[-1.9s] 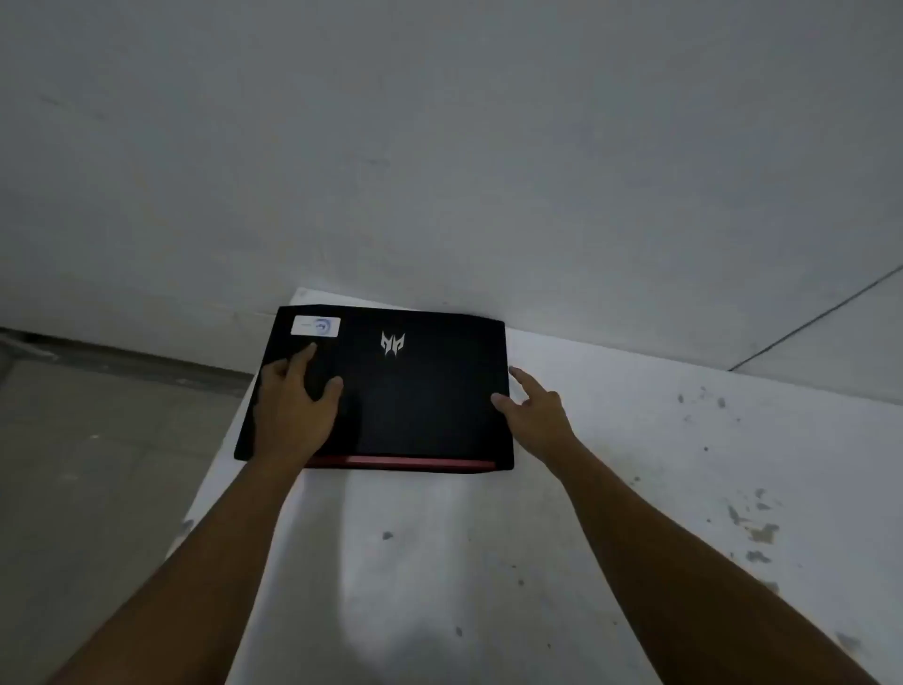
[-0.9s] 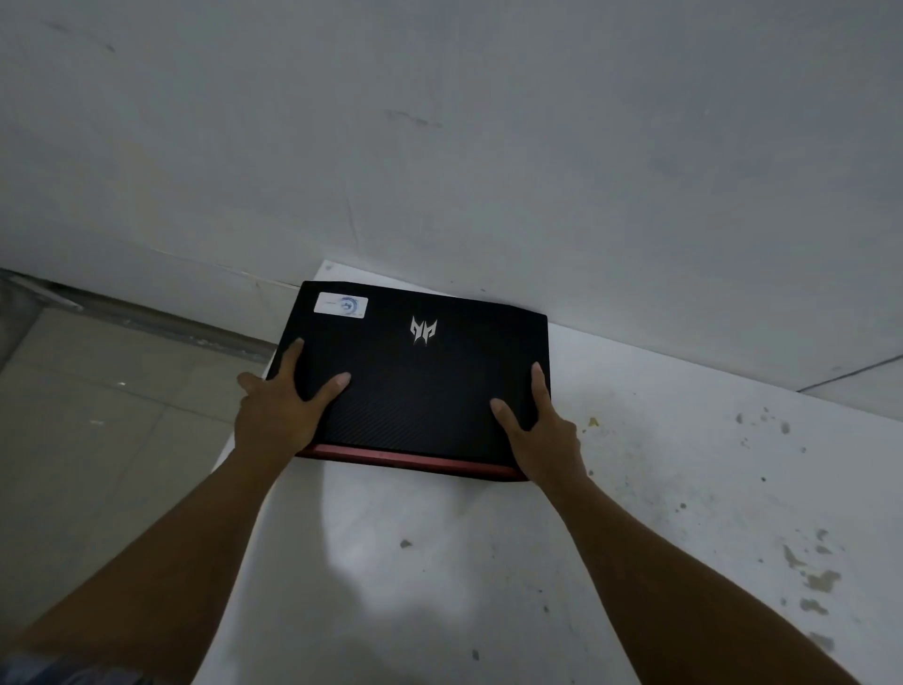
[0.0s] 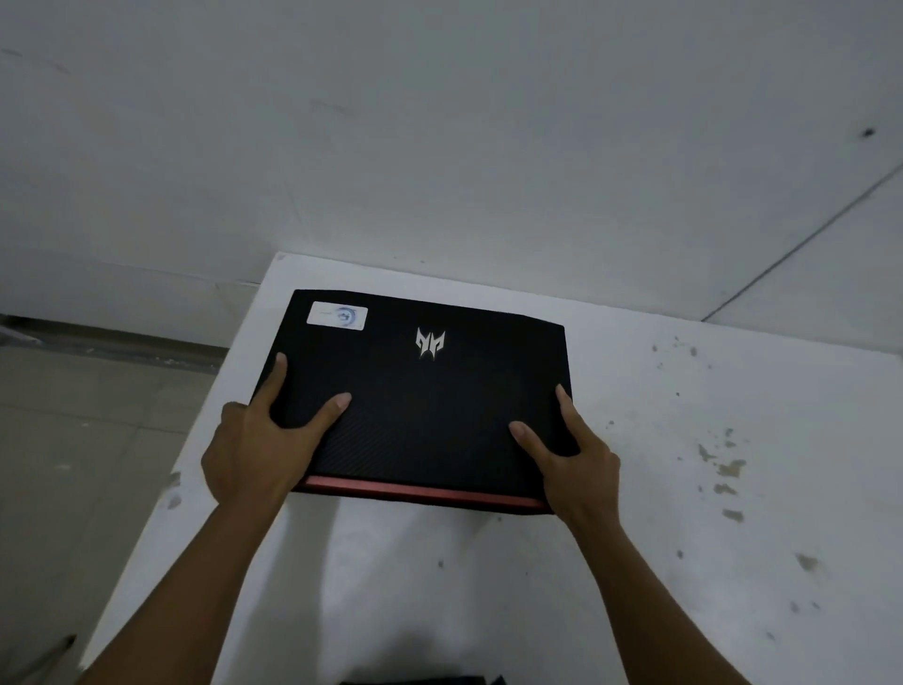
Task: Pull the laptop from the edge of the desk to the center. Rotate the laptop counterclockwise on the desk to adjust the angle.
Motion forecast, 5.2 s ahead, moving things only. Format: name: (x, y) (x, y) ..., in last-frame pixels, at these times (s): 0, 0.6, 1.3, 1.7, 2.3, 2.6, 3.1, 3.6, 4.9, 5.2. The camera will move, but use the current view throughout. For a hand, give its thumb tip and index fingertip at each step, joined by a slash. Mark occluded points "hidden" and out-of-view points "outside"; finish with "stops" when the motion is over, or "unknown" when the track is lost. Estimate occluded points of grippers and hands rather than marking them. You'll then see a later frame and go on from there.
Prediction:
black laptop with red trim: (420, 401) (537, 535) (572, 659) outside outside outside outside outside (559, 629) (559, 628)
left hand: (347, 395)/(279, 352) (452, 529)/(378, 465) (484, 645)/(423, 561) (488, 683)/(444, 594) outside/(448, 584) outside/(443, 590) outside/(454, 611) outside/(452, 626) (505, 537)/(470, 479) (499, 560)/(445, 499)
right hand: (519, 426)/(564, 386) (635, 564)/(677, 511) (681, 669)/(719, 614) outside/(737, 639) (695, 677)/(718, 614) (697, 671)/(713, 608) (692, 664)/(712, 601) outside/(730, 655) (659, 665)/(685, 653) (667, 627)/(688, 603)

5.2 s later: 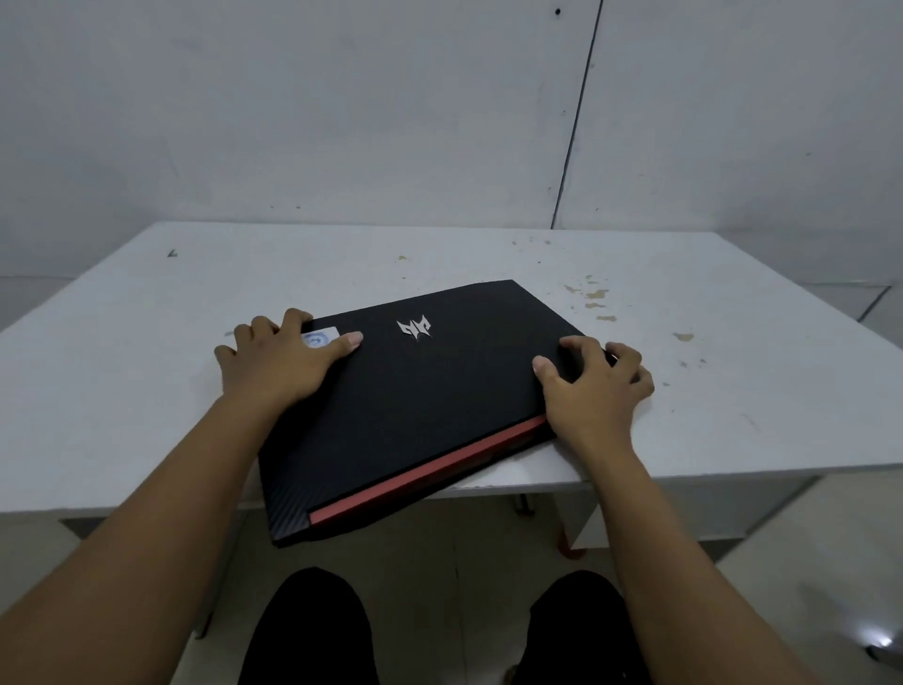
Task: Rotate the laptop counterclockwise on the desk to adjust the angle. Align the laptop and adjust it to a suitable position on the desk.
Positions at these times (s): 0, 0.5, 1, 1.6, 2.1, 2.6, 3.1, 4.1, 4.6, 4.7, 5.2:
black laptop with red trim: (435, 393) (431, 393) (423, 392) (423, 390) (423, 392) (426, 390) (435, 387) (446, 384) (465, 381) stops
left hand: (356, 331)/(307, 320) (334, 345)/(322, 326) (331, 355)/(316, 338) (330, 363)/(285, 345) (345, 332)/(312, 346) (338, 342)/(292, 354) (338, 357)/(299, 368) (365, 311)/(350, 321) (393, 294)/(365, 272) (397, 292)/(378, 271) (403, 289)/(372, 280)
right hand: (542, 358)/(560, 344) (508, 393)/(562, 358) (460, 366)/(523, 338) (462, 353)/(499, 324) (412, 405)/(465, 361) (430, 410)/(467, 359) (466, 407)/(486, 354) (528, 405)/(543, 381) (580, 412)/(591, 384) (576, 419)/(593, 389) (587, 399)/(594, 372)

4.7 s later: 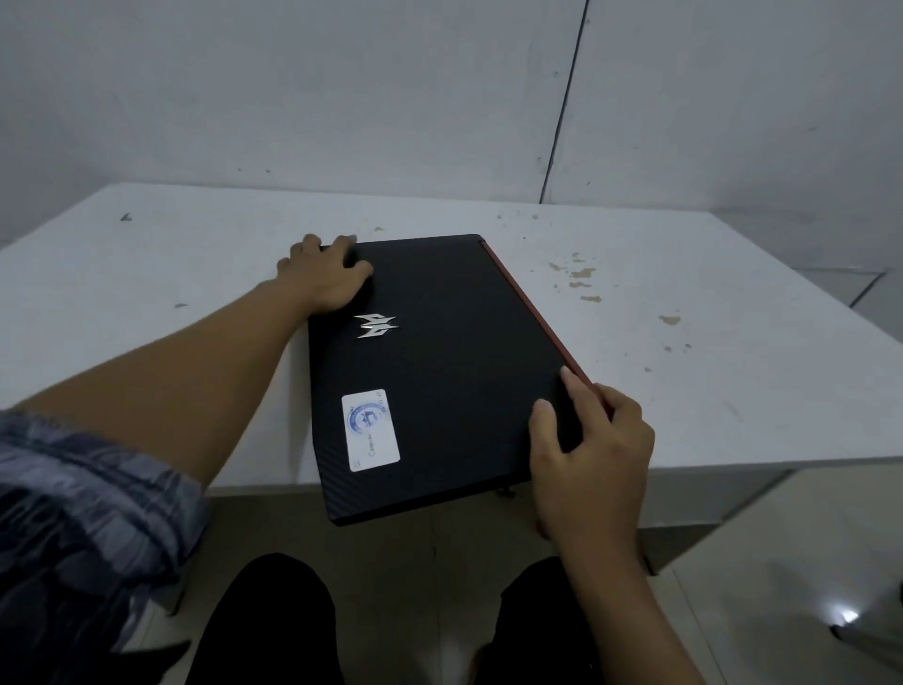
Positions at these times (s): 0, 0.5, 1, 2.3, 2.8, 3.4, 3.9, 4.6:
black laptop with red trim: (435, 364) (440, 363) (457, 355) (461, 343) (457, 346) (443, 340) (435, 341) (432, 358)
left hand: (367, 264)/(348, 241) (372, 262)/(342, 252) (359, 273)/(317, 272) (346, 283)/(310, 281) (341, 272)/(322, 272) (311, 309)/(277, 304) (336, 367)/(304, 326) (325, 508)/(299, 344)
right hand: (547, 406)/(568, 374) (561, 384)/(571, 355) (588, 341)/(588, 319) (532, 383)/(568, 349) (514, 397)/(559, 361) (553, 365)/(563, 331) (562, 346)/(577, 325) (549, 498)/(568, 348)

